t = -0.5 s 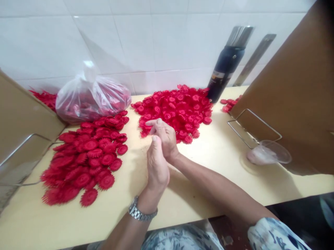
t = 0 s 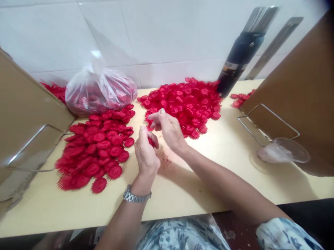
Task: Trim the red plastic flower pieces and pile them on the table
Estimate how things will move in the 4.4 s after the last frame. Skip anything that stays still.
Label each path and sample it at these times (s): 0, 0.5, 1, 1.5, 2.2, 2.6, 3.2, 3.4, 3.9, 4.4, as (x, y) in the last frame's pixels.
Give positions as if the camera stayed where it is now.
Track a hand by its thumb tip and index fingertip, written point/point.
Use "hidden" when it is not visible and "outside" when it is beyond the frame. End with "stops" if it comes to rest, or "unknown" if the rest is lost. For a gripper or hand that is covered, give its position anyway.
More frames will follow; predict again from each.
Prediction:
red plastic flower piece: (151, 141) (153, 145) (161, 152) (227, 136) (293, 141) (290, 141) (284, 143) (293, 141) (290, 133) (163, 155)
left hand: (143, 127)/(157, 139) (147, 131)/(155, 133) (162, 142)/(165, 129) (166, 137)/(169, 131) (171, 142)/(171, 139) (171, 143)/(171, 140) (173, 144)/(174, 143) (173, 145)/(174, 143) (178, 143)/(180, 141) (160, 137)/(166, 136)
right hand: (160, 109)/(148, 120) (162, 140)/(154, 137) (164, 155)/(160, 149) (226, 142)/(223, 132) (289, 144)/(284, 142) (287, 142)/(280, 142) (283, 145)/(275, 146) (292, 142)/(283, 142) (293, 122)/(276, 133) (161, 145)/(165, 148)

